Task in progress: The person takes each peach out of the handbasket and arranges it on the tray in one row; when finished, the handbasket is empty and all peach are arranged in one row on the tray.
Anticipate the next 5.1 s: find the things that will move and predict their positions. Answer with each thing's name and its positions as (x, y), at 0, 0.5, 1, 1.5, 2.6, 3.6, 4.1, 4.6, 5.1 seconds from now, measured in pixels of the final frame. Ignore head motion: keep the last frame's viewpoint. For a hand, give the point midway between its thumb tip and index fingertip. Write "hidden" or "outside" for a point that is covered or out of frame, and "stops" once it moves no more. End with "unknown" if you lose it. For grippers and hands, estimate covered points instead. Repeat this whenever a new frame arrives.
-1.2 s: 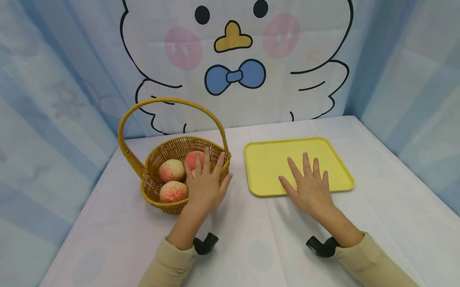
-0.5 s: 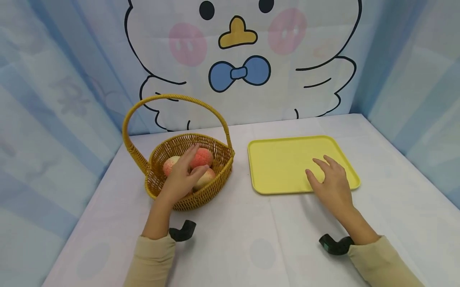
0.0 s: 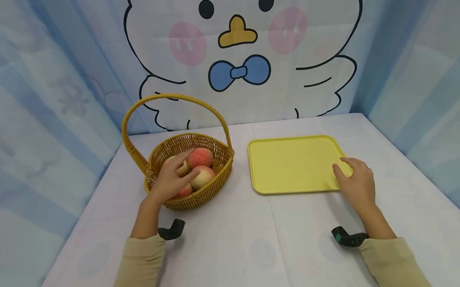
cream and pink peach: (203, 178) (203, 178) (203, 178) (202, 177) (202, 164) (271, 172) (274, 174) (273, 171) (279, 173)
left hand: (200, 161) (203, 169) (205, 174) (206, 177) (204, 164) (270, 173) (276, 173) (277, 171) (285, 172)
right hand: (338, 162) (354, 167) (355, 172) (359, 175) stops

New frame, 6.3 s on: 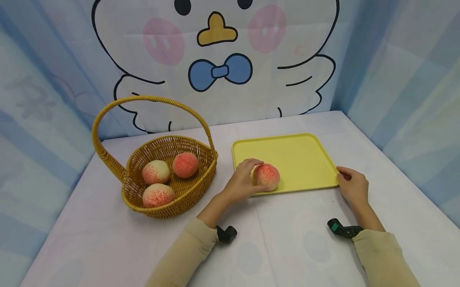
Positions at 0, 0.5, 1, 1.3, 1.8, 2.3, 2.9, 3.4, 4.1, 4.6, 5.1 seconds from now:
cream and pink peach: (267, 177) (270, 175) (281, 168) (288, 165) (298, 160) (311, 160) (317, 155) (323, 154) stops
left hand: (268, 176) (267, 174) (278, 167) (285, 164) (294, 159) (301, 159) (315, 154) (318, 152) (303, 144) (275, 141) (235, 143)

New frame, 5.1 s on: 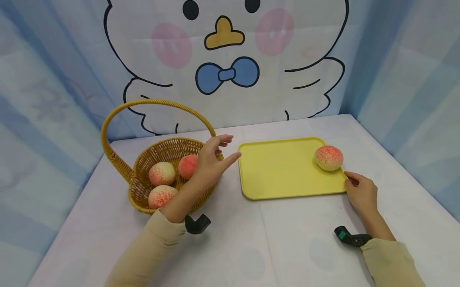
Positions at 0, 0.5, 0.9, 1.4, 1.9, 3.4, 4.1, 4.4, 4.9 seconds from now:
round pink peach: (190, 167) (190, 167) (192, 166) (192, 165) (193, 166) (195, 164) (226, 168) (245, 171) (255, 179)
left hand: (239, 146) (214, 156) (202, 158) (201, 162) (200, 164) (201, 162) (230, 169) (248, 172) (258, 178)

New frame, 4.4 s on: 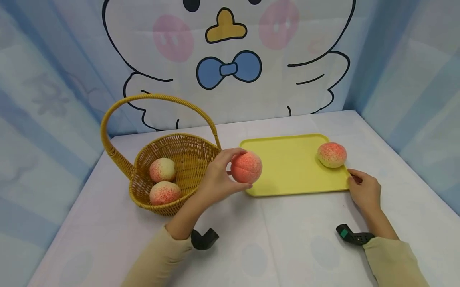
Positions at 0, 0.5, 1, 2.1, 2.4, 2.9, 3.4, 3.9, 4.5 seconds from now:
round pink peach: (247, 168) (257, 177) (256, 179) (267, 172) (276, 168) (289, 164) (297, 161) (305, 159) (308, 158)
left hand: (250, 169) (260, 176) (260, 176) (268, 168) (278, 164) (290, 160) (298, 158) (305, 156) (308, 155)

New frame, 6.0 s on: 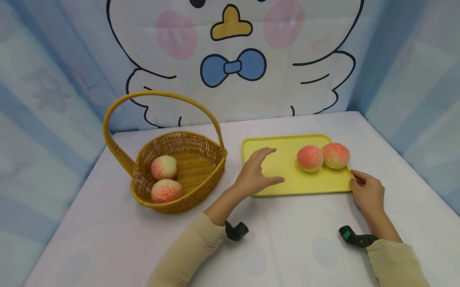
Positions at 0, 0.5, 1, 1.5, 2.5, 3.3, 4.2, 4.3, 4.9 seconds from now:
red-speckled cream peach: (167, 191) (167, 191) (167, 191) (167, 191) (169, 191) (167, 191) (174, 183) (177, 181) (209, 169)
left hand: (281, 163) (248, 183) (199, 185) (176, 181) (174, 186) (173, 187) (179, 179) (182, 178) (213, 168)

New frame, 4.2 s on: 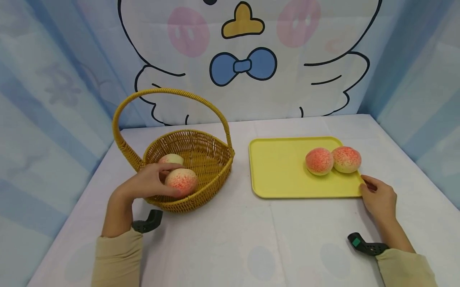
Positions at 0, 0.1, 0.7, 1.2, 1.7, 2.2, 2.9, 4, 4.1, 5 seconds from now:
red-speckled cream peach: (181, 183) (184, 180) (219, 169) (259, 166) (274, 169) (277, 179) (275, 179) (276, 177) (276, 177) (287, 169)
left hand: (186, 179) (190, 177) (221, 169) (258, 166) (275, 168) (280, 176) (276, 172) (276, 168) (276, 169) (287, 165)

